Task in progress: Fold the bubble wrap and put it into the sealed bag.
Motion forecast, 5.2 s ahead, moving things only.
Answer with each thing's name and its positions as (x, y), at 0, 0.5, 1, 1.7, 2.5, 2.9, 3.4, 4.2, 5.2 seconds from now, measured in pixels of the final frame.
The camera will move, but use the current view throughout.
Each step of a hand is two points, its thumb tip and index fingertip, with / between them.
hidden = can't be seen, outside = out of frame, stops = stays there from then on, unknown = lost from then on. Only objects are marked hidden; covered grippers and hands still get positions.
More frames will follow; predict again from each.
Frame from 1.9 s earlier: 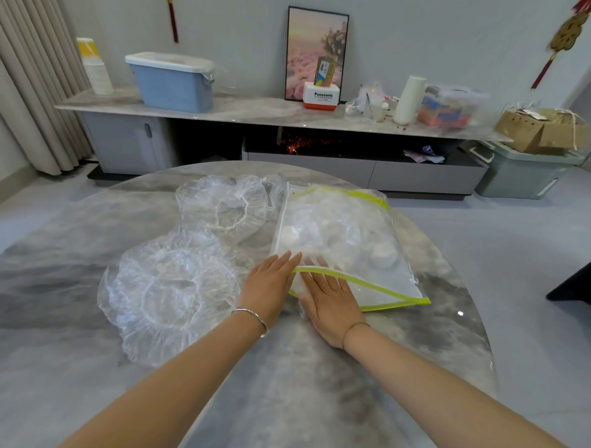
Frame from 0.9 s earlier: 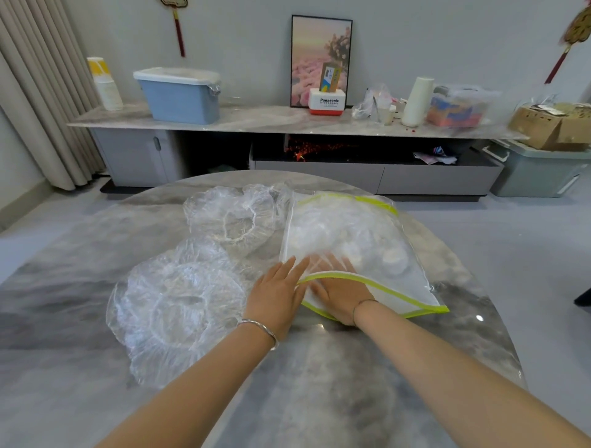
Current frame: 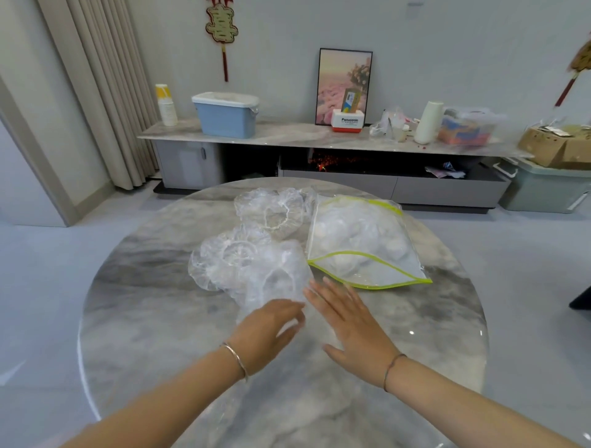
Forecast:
clear plastic elastic cover: (271, 280) (305, 339) (312, 347) (313, 353) (298, 336) (300, 335) (308, 348) (299, 342) (300, 342)
left hand: (302, 324)/(304, 322) (283, 414)/(288, 346) (279, 341)/(270, 326) (306, 361)/(310, 326) (273, 350)/(284, 339) (289, 379)/(296, 347) (288, 341)/(289, 346) (285, 359)/(285, 317) (292, 375)/(288, 357)
right hand: (324, 350)/(305, 288) (338, 338)/(341, 355) (340, 338)/(346, 317) (324, 361)/(323, 349) (313, 412)/(301, 374) (318, 361)/(302, 356) (320, 346)/(328, 321) (305, 353)/(296, 332) (311, 377)/(306, 351)

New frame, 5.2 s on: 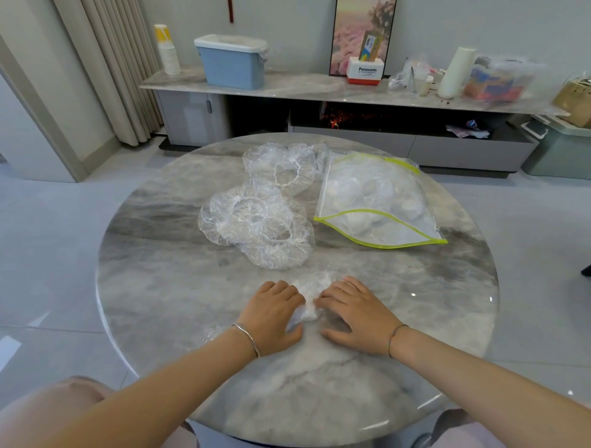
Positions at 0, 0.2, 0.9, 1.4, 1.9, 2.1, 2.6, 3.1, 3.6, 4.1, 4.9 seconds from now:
clear plastic elastic cover: (310, 296) (313, 293) (324, 306) (317, 316) (318, 317) (318, 316) (309, 322) (315, 313) (322, 309) stops
left hand: (302, 326)/(298, 310) (301, 307)/(294, 316) (317, 329)/(307, 301) (319, 339)/(313, 289) (320, 342)/(315, 293) (322, 339)/(317, 291) (291, 313)/(305, 288) (298, 338)/(312, 308) (317, 308)/(313, 293) (322, 346)/(320, 293) (326, 344)/(321, 292)
right hand: (321, 328)/(316, 305) (323, 321)/(317, 300) (330, 296)/(330, 274) (323, 334)/(322, 291) (323, 335)/(323, 292) (320, 334)/(320, 291) (324, 346)/(316, 330) (329, 326)/(327, 319) (328, 307)/(337, 303) (323, 323)/(321, 291) (327, 343)/(324, 295)

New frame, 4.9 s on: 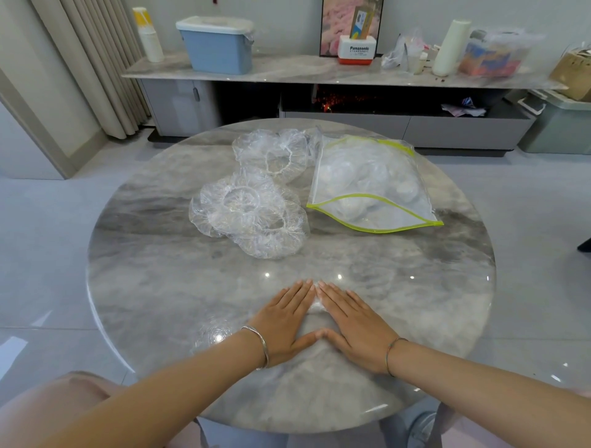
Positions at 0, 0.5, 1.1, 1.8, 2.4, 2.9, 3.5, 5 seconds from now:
clear plastic elastic cover: (317, 300) (330, 297) (373, 229) hidden hidden hidden hidden hidden
clear plastic elastic cover: hidden hidden hidden hidden (245, 207) (265, 239) (309, 273) (321, 298)
left hand: (322, 332)/(316, 280) (324, 316)/(324, 277) (347, 245)/(336, 220) (333, 210)/(329, 183) (256, 225)/(255, 225) (313, 283)/(311, 279) (301, 291)/(298, 294) (318, 314)/(318, 273)
right hand: (323, 331)/(320, 283) (330, 291)/(339, 277) (390, 225)/(386, 237) (364, 212)/(372, 203) (328, 261)/(326, 241) (334, 281)/(316, 247) (349, 292)/(346, 300) (327, 301)/(330, 298)

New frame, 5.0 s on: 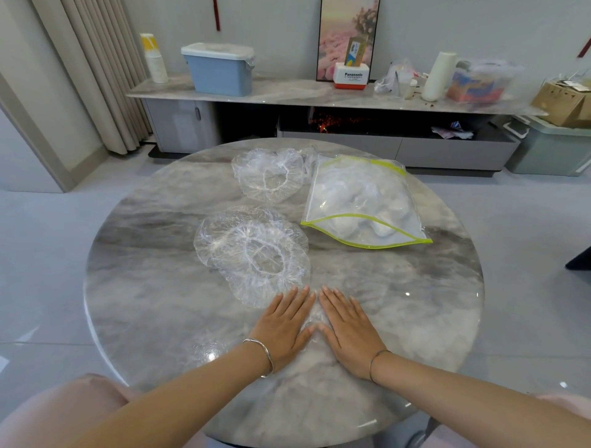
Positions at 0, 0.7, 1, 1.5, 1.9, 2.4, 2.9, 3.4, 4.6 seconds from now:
clear plastic elastic cover: (315, 312) (312, 314) (317, 303) (322, 304) (326, 305) (323, 306) (322, 305) (323, 307) (332, 313)
left hand: (311, 327)/(313, 287) (285, 305)/(293, 293) (294, 331)/(306, 292) (301, 309)/(296, 298) (322, 303)/(316, 307) (325, 305)/(315, 289) (325, 318)/(320, 284) (328, 323)/(322, 275) (318, 342)/(310, 316)
right hand: (321, 315)/(324, 313) (322, 351)/(312, 346) (334, 302)/(331, 307) (341, 294)/(343, 270) (328, 305)/(327, 281) (328, 307)/(323, 278) (332, 309)/(325, 278) (333, 296)/(324, 278) (332, 308)/(333, 289)

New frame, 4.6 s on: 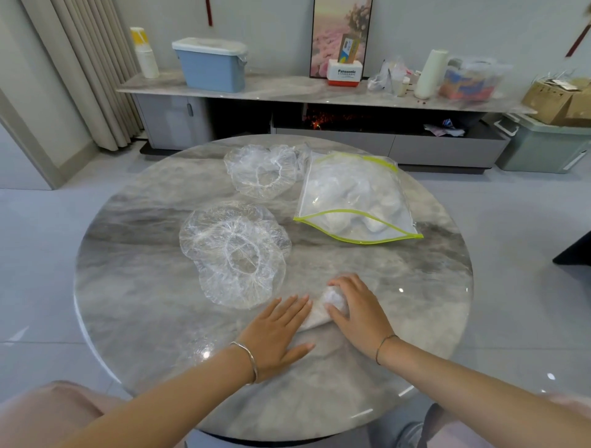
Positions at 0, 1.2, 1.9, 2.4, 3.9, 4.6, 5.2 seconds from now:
clear plastic elastic cover: (324, 308) (315, 316) (312, 308) (311, 307) (311, 315) (315, 302) (330, 225)
left hand: (310, 336)/(302, 311) (317, 340)/(310, 296) (277, 324)/(312, 297) (312, 315)/(295, 320) (315, 344)/(310, 297) (309, 302)/(318, 283) (309, 221)/(299, 197)
right hand: (324, 302)/(325, 284) (319, 328)/(313, 292) (318, 346)/(305, 313) (318, 307)/(323, 297) (309, 336)/(314, 291) (310, 302)/(313, 294) (336, 233)/(331, 230)

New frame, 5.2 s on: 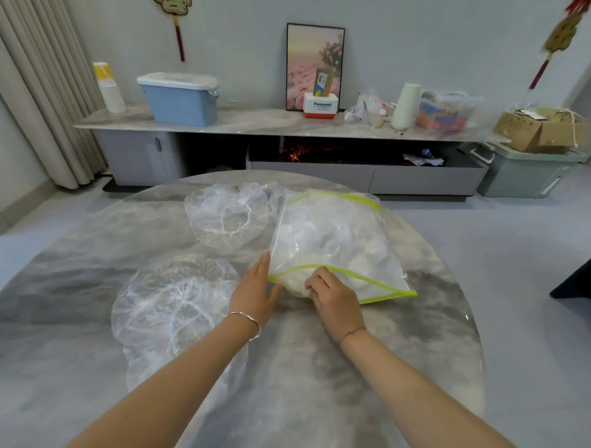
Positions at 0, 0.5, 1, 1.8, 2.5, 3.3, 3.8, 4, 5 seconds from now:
clear plastic elastic cover: hidden hidden (170, 305) (262, 348) (304, 361) (310, 385) (309, 391) (309, 391) (290, 377)
left hand: (280, 280)/(267, 250) (275, 259)/(286, 251) (275, 285)/(258, 251) (275, 420)/(292, 407) (255, 441)/(256, 402) (298, 411)/(305, 371) (303, 433)/(305, 366) (295, 441)/(305, 367) (261, 386)/(251, 400)
right hand: (313, 294)/(307, 291) (285, 256)/(279, 243) (318, 296)/(302, 269) (298, 404)/(277, 368) (325, 394)/(318, 408) (323, 381)/(318, 338) (323, 403)/(316, 340) (311, 386)/(314, 340) (318, 369)/(319, 365)

